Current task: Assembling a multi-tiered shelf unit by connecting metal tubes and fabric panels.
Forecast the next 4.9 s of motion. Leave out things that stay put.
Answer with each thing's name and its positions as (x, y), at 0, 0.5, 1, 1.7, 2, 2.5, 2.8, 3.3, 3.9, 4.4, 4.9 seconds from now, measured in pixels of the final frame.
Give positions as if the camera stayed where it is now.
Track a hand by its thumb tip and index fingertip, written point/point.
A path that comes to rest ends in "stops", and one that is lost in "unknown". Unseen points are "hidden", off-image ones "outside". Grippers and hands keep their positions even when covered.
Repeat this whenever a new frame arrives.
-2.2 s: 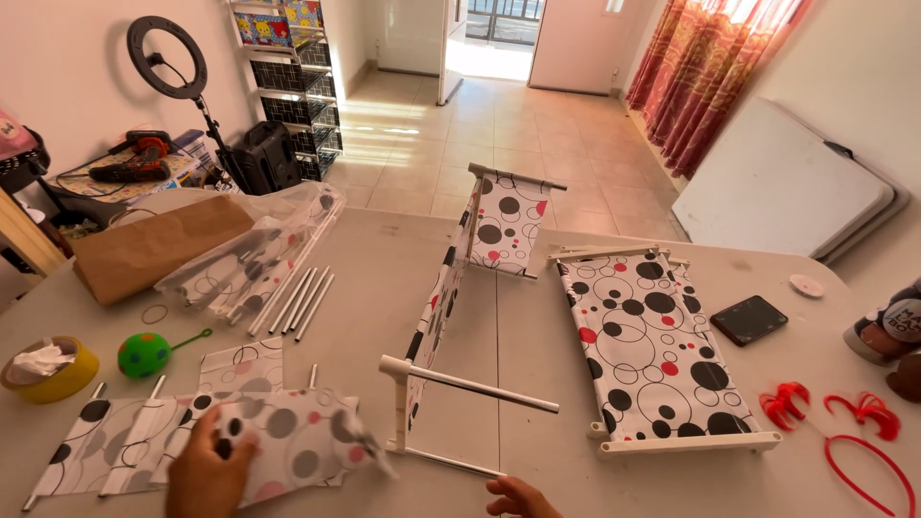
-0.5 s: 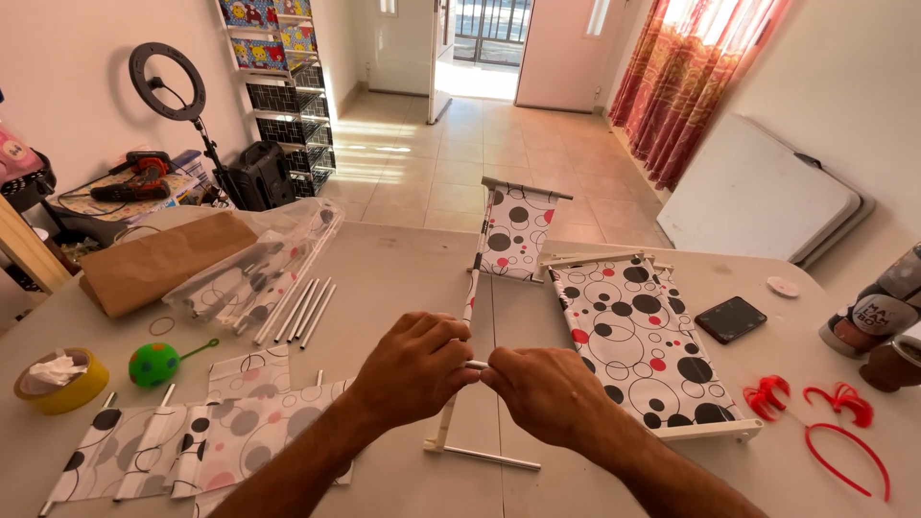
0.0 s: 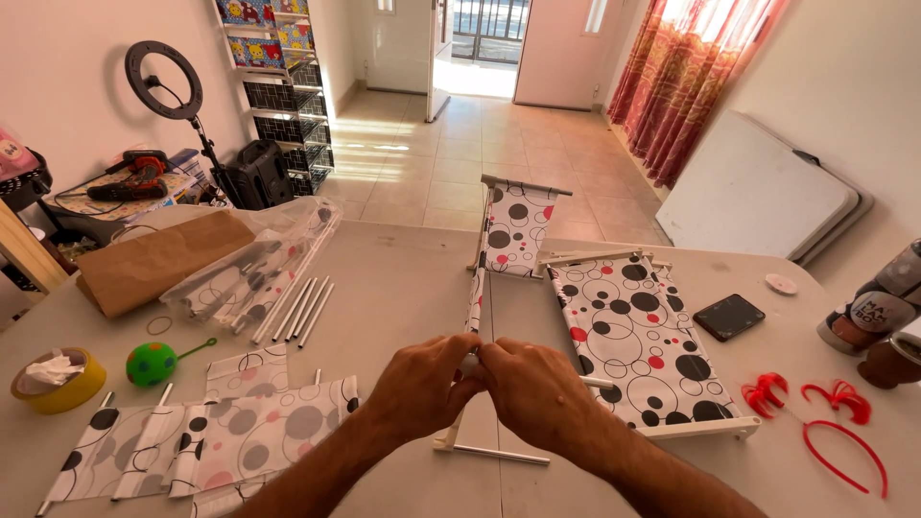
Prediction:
polka-dot fabric shelf with plastic ends: (473, 309) (475, 303) (473, 295) (471, 303) (471, 303) (471, 303) (471, 303) (471, 303) (471, 282) (490, 264) (491, 287)
polka-dot fabric panel: (515, 230) (515, 230) (515, 230) (515, 230) (515, 230) (515, 230) (515, 230) (515, 230) (509, 210) (545, 212) (552, 225)
short metal tube: (544, 373) (545, 371) (549, 367) (517, 474) (335, 365) (320, 301) (320, 300) (328, 300) stops
short metal tube: (499, 455) (499, 455) (499, 455) (499, 455) (499, 455) (499, 455) (499, 455) (499, 455) (510, 406) (591, 386) (586, 429)
short metal tube: (532, 187) (532, 187) (532, 187) (532, 187) (532, 187) (532, 187) (532, 187) (532, 187) (521, 163) (575, 158) (598, 167)
short metal tube: (511, 275) (511, 275) (511, 275) (511, 275) (511, 275) (511, 275) (511, 275) (511, 275) (499, 262) (533, 275) (532, 279)
left hand: (492, 374)/(475, 351) (487, 368)/(470, 361) (485, 367)/(466, 359) (469, 500)/(473, 498) (310, 397)/(310, 413) (326, 316)/(316, 319) (326, 315)/(313, 318) (386, 368)/(392, 350) (465, 408)/(441, 417) (488, 403)/(461, 424) (478, 425)/(453, 440)
right hand: (488, 365)/(490, 369) (496, 368)/(494, 374) (479, 362)/(505, 374) (536, 467)/(531, 452) (555, 476)/(559, 453) (549, 493)/(551, 478) (546, 493)/(549, 478) (535, 487)/(540, 477) (458, 431)/(465, 429) (475, 413)/(497, 435) (482, 438)/(487, 459)

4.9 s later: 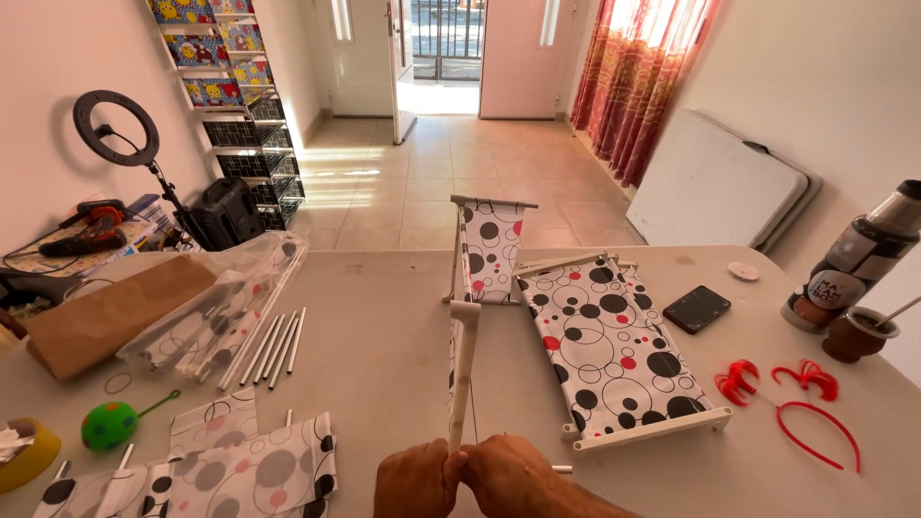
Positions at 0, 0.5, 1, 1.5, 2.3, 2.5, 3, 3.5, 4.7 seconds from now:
polka-dot fabric shelf with plastic ends: (459, 309) (453, 321) (456, 315) (453, 312) (454, 315) (464, 315) (462, 317) (460, 316) (457, 329)
short metal tube: (518, 465) (521, 451) (522, 449) (519, 452) (520, 470) (525, 479) (520, 479) (521, 478) outside
left hand: (460, 452)/(437, 470) (458, 432)/(436, 458) (459, 430)/(438, 455) (457, 436)/(437, 459) (463, 464)/(441, 484) (467, 466)/(444, 485) (465, 472)/(444, 490) (464, 474)/(445, 487) outside/(450, 517)
right hand: (462, 466)/(469, 487) (468, 449)/(471, 456) (457, 448)/(478, 453) (459, 460)/(480, 463) (447, 481)/(463, 493) (458, 481)/(471, 486) (452, 482)/(470, 500) (461, 476)/(485, 499) (504, 516)/(514, 499)

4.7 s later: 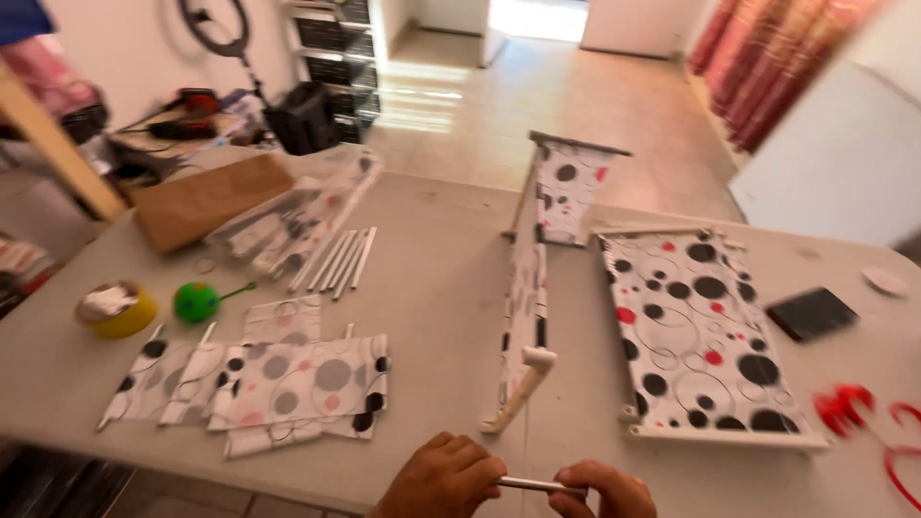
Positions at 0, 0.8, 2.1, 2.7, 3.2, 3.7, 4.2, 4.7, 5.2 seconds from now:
polka-dot fabric shelf with plastic ends: (527, 281) (527, 281) (535, 283) (554, 163) (561, 233) (499, 181) (409, 120) (414, 108) (564, 263)
polka-dot fabric panel: (571, 191) (571, 191) (571, 191) (698, 43) (609, 313) (630, 361) (493, 364) (307, 386) (307, 386)
short metal tube: (530, 485) (362, 256) hidden hidden hidden hidden hidden hidden hidden
short metal tube: (586, 145) (586, 145) (586, 145) (660, 104) (518, 371) (499, 329) (401, 161) (463, 232) (578, 409)
short metal tube: (558, 242) (558, 242) (558, 242) outside (742, 254) (648, 133) (673, 178) (700, 228) (730, 282)
left hand: (500, 480)/(491, 471) (376, 264)/(365, 261) (569, 208)/(541, 218) (539, 173)/(529, 186) (499, 280)/(500, 281) (463, 237)/(448, 251) (383, 128)/(370, 158) (389, 174)/(379, 161) (492, 289)/(495, 295)
right hand: (549, 488)/(562, 475) (545, 504)/(552, 489) (560, 488)/(566, 477) (604, 435)/(605, 424) (679, 348)/(675, 338) (654, 402)/(644, 404) (473, 392)/(464, 402) (357, 400)/(352, 387) (547, 390)/(525, 380)

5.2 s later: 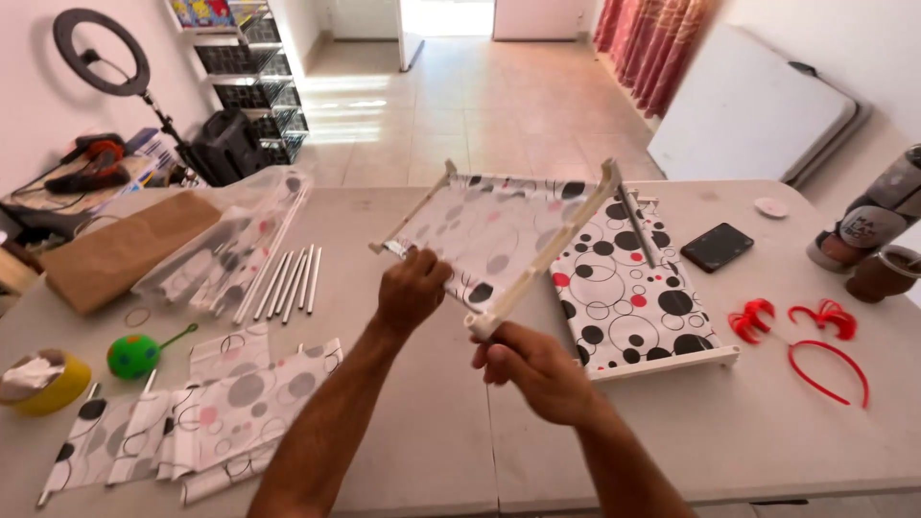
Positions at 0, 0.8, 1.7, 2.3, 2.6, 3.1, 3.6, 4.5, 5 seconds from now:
polka-dot fabric shelf with plastic ends: (494, 235) (487, 221) (482, 266) (462, 260) (478, 263) (476, 262) (486, 261) (488, 260) (480, 255)
short metal tube: (525, 360) (541, 355) (525, 414) (527, 402) (526, 408) (528, 406) (526, 410) (525, 404) (534, 404)
short metal tube: (636, 223) (608, 164) (583, 324) (556, 297) (589, 317) (586, 316) (600, 324) (609, 320) (584, 311)
left hand: (434, 272)/(437, 276) (487, 357)/(470, 354) (471, 411)/(455, 420) (475, 407)/(457, 415) (476, 410)/(461, 416) (477, 409)/(459, 416) (476, 409)/(458, 416) (472, 401)/(458, 409) (469, 396)/(457, 406)
right hand: (490, 345)/(472, 343) (479, 352)/(492, 357) (466, 412)/(484, 429) (479, 403)/(486, 410) (482, 403)/(489, 424) (487, 405)/(491, 410) (474, 412)/(487, 424) (489, 406)/(506, 415) (499, 401)/(522, 410)

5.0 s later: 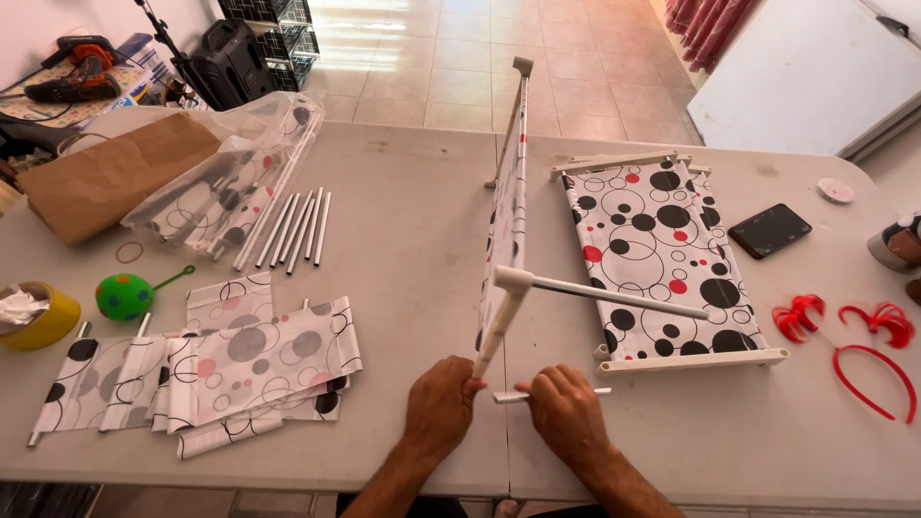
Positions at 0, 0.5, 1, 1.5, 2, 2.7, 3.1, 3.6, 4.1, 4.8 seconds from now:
polka-dot fabric shelf with plastic ends: (508, 223) (504, 227) (500, 229) (511, 244) (505, 256) (513, 265) (517, 264) (520, 270) stops
short metal tube: (553, 394) (586, 406) (557, 414) (515, 385) (525, 370) (359, 358) (313, 221) (332, 230) (339, 244) (339, 244)
short metal tube: (619, 298) (616, 315) (606, 320) (608, 355) (587, 392) (588, 387) (595, 388) (597, 394) (586, 405) (596, 428)
left hand: (483, 379)/(467, 386) (480, 372)/(472, 365) (480, 379)/(470, 376) (477, 386)/(467, 361) (522, 407)/(534, 380) (367, 384)/(376, 381) (331, 237)/(325, 241) (328, 238)/(329, 233) (506, 364)/(523, 345) (537, 399)/(520, 385)
right hand: (514, 387)/(538, 398) (540, 404)/(559, 396) (511, 408)/(533, 393) (477, 378)/(510, 371) (494, 366)/(514, 372) (519, 381)/(519, 346) (524, 379)/(525, 353) (522, 389)/(525, 364) (509, 396)/(512, 372) (543, 409)/(551, 435)

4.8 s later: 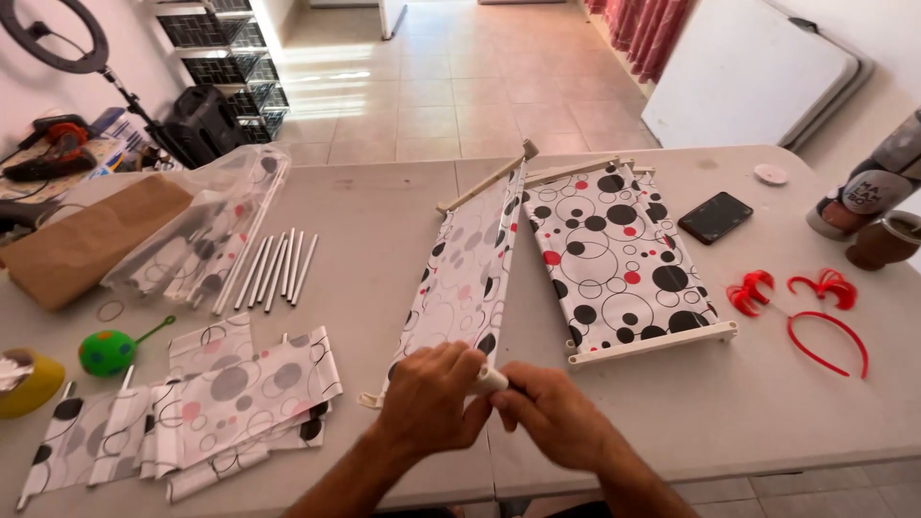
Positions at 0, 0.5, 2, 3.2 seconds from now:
polka-dot fabric shelf with plastic ends: (463, 273) (446, 248) (429, 139) (432, 145)
short metal tube: (547, 403) (561, 377) (572, 420) (536, 387)
left hand: (493, 384)/(475, 373) (497, 357)/(462, 357) (465, 314)/(455, 321) (450, 300)/(434, 309)
right hand: (497, 391)/(509, 415) (485, 362)/(513, 375) (500, 353)/(528, 364) (494, 325)/(508, 375)

